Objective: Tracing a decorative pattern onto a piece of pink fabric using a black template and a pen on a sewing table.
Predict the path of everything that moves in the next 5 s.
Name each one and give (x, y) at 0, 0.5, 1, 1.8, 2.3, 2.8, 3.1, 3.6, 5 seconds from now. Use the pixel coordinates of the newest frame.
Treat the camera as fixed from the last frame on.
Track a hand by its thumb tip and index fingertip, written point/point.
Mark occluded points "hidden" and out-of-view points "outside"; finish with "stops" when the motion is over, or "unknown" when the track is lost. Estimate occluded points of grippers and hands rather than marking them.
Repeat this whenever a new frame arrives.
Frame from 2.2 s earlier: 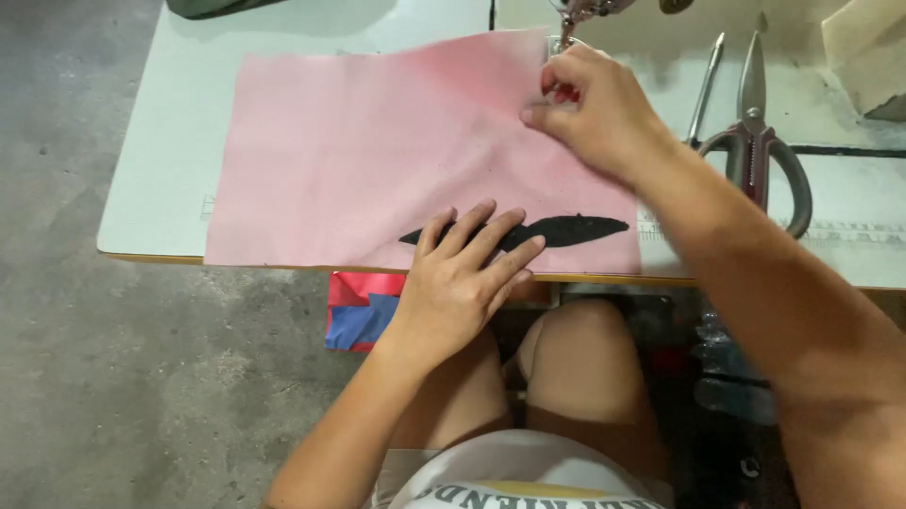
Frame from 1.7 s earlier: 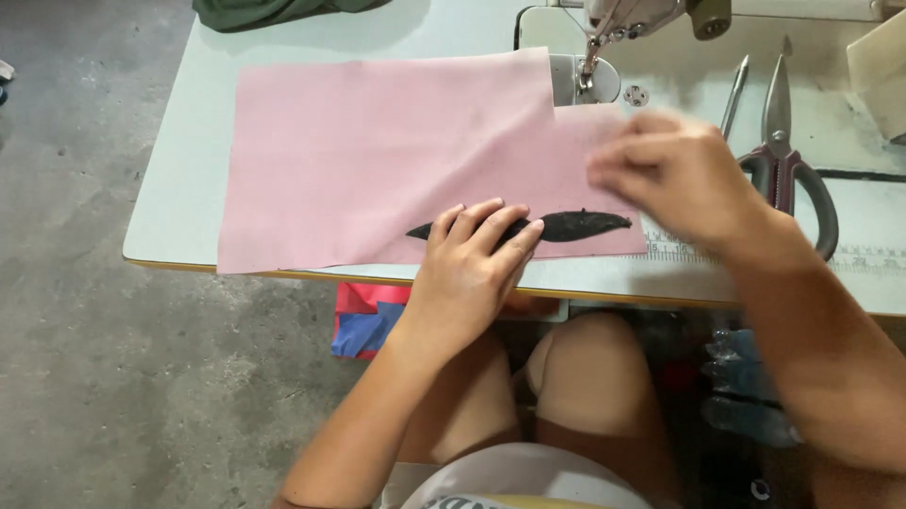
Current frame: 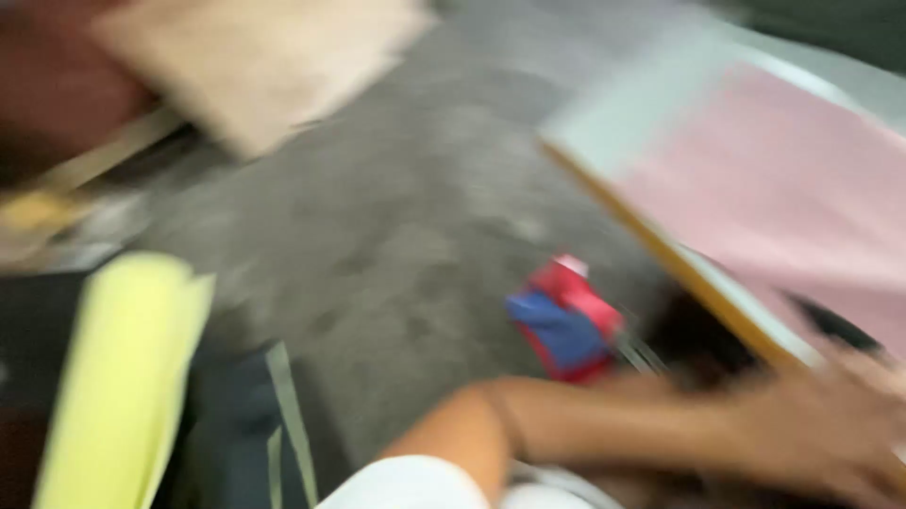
ballpoint pen: outside outside outside outside (899, 167) (692, 149) (615, 144) (719, 177) (885, 230)
left hand: (840, 450)/(862, 344) (805, 396)/(827, 308) (816, 396)/(844, 312) (716, 328)/(696, 253) (691, 327)/(698, 256) (676, 325)/(696, 256) (674, 303)/(694, 259) (649, 285)/(692, 255) (649, 278)/(690, 257)

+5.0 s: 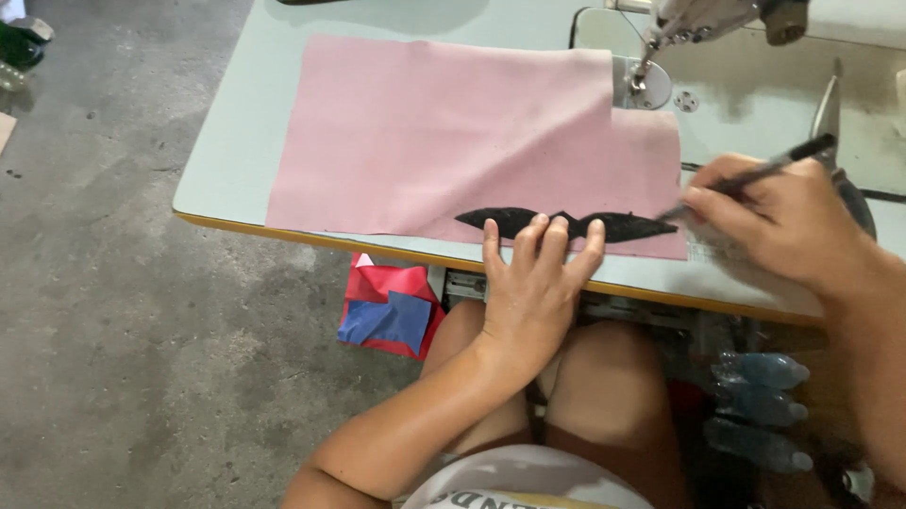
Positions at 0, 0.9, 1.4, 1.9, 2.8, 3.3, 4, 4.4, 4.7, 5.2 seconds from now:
black bow-shaped template: (563, 225) (563, 225) (563, 225) (563, 225) (563, 225) (530, 188) (384, 189) (373, 198) (374, 196) (397, 189)
ballpoint pen: (747, 177) (557, 231) (589, 223) (659, 212) (829, 185) (649, 156) (421, 155) (453, 159) (456, 154) (466, 143)
left hand: (564, 253)/(595, 227) (528, 240)/(561, 245) (541, 229)/(562, 230) (538, 218)/(586, 229) (559, 245)/(595, 235) (394, 269)/(410, 245) (379, 246)/(381, 233) (396, 215)/(381, 182) (400, 208)/(383, 184) (430, 197)/(416, 177)
right hand: (694, 192)/(688, 206) (517, 234)/(511, 224) (551, 233)/(549, 228) (614, 225)/(610, 233) (769, 175)/(752, 170) (609, 209)/(636, 191) (416, 209)/(432, 178) (463, 223)/(472, 191) (458, 214)/(466, 191) (471, 212)/(474, 179)

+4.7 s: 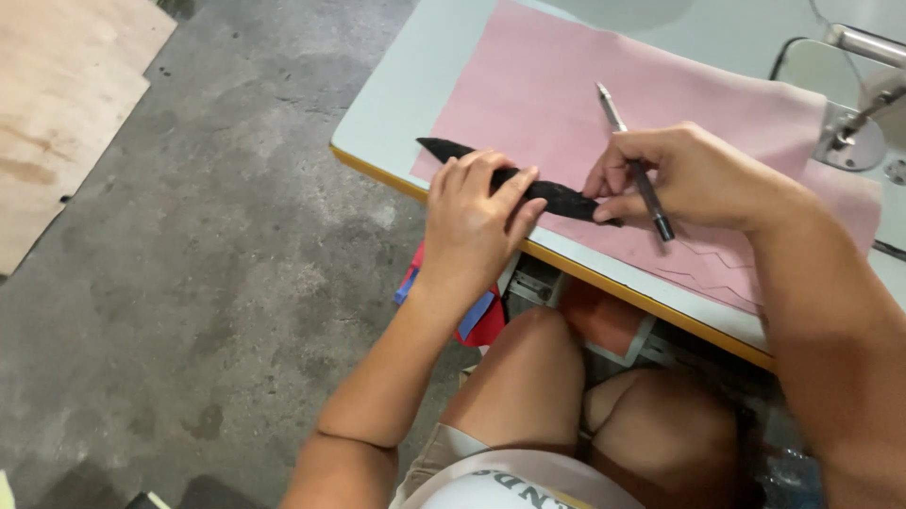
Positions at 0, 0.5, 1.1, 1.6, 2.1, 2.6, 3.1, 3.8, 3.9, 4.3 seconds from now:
black bow-shaped template: (517, 181) (540, 180) (718, 227) (713, 226) (713, 227) (722, 231) stops
ballpoint pen: (633, 163) (639, 155) (858, 209) (853, 215) (859, 215) (814, 130) (705, 133) (829, 169) (829, 172) (837, 191)
left hand: (542, 200)/(533, 172) (571, 197)/(564, 173) (729, 231)/(738, 209) (752, 271)/(754, 246) (746, 295)/(746, 237) (755, 302)/(754, 240) (765, 308)/(760, 239) stops
right hand: (597, 222)/(614, 202) (610, 224)/(625, 192) (785, 267)/(829, 248) (783, 258)/(807, 247) (788, 250)/(805, 239) (754, 140)/(749, 130) (668, 139)/(665, 160) (789, 170)/(775, 197) (785, 173)/(774, 204) (792, 196)/(779, 222)

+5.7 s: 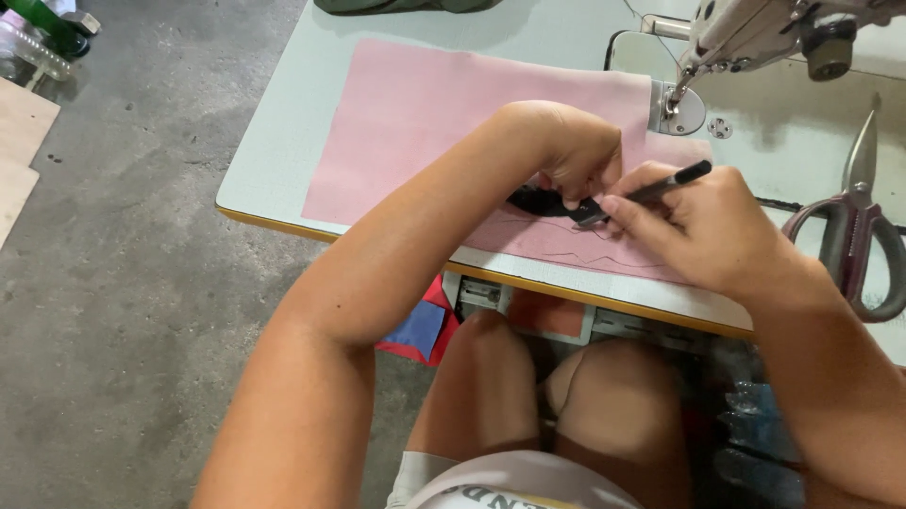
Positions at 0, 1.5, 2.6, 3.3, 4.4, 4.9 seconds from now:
pink fabric piece: (510, 156) (503, 187) stops
ballpoint pen: (644, 194) (700, 196) (713, 202) (826, 142) (651, 139) (655, 161)
left hand: (566, 204)/(592, 208) (560, 262)/(573, 236) (552, 210)/(569, 204) (626, 320)/(617, 228) (595, 323)/(621, 226) (595, 327)/(621, 225)
right hand: (613, 206)/(614, 220) (639, 247)/(679, 232) (654, 251)/(678, 234) (802, 116)/(749, 104) (628, 151)/(623, 172) (636, 169)/(629, 197)

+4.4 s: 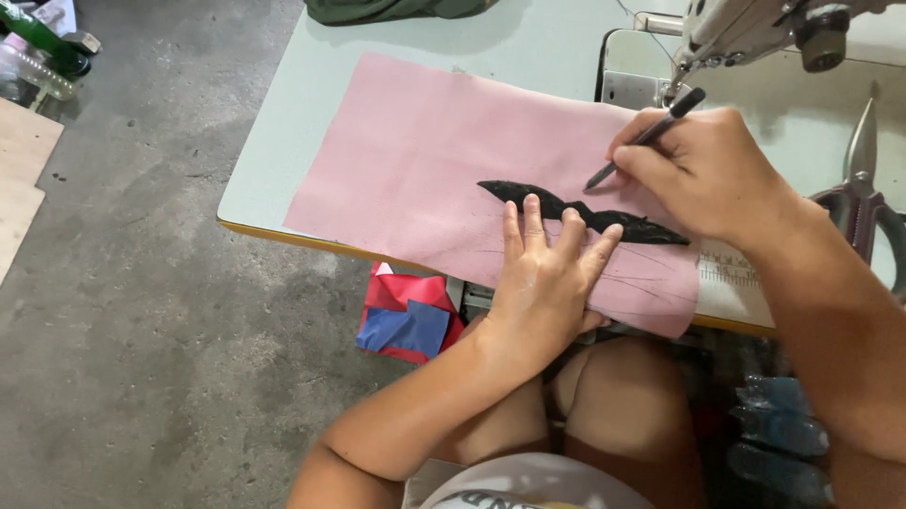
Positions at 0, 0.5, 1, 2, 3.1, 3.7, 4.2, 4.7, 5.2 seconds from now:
black bow-shaped template: (579, 213) (579, 213) (579, 213) (579, 213) (604, 183) (577, 199) (546, 187) (530, 185) (527, 189)
ballpoint pen: (646, 139) (651, 160) (810, 208) (643, 202) (724, 178) (704, 207) (681, 198) (658, 188) (662, 189)
left hand: (599, 323)/(620, 226) (599, 327)/(620, 225) (573, 232)/(569, 245) (542, 205)/(600, 214) (540, 178)/(552, 161) (511, 197)/(531, 185) (492, 191)/(515, 175) (481, 175)/(504, 171) (495, 173)/(506, 168)
right hand: (623, 151)/(619, 172) (632, 168)/(626, 197) (746, 206)/(732, 205) (623, 205)/(609, 216) (670, 212)/(684, 199) (649, 237)/(664, 224) (639, 229)/(643, 214) (621, 223)/(629, 213) (625, 220)/(636, 215)

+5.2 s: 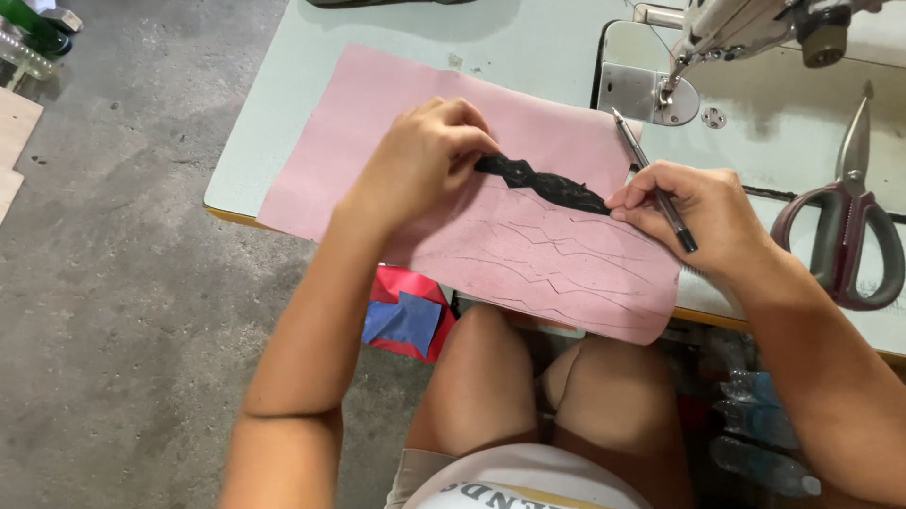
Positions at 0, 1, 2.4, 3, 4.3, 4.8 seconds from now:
ballpoint pen: (654, 181) (654, 177) (653, 172) (655, 169) (483, 65) (545, 94)
left hand: (487, 161)/(499, 157) (544, 211)/(533, 173) (528, 189)/(526, 150) (550, 210)/(527, 168) (561, 237)/(546, 177) (565, 244)/(552, 182)
right hand: (617, 212)/(628, 207) (619, 209)/(628, 205) (616, 203)/(619, 195) (619, 202)/(620, 186) (465, 56)/(462, 84) (523, 83)/(526, 120)

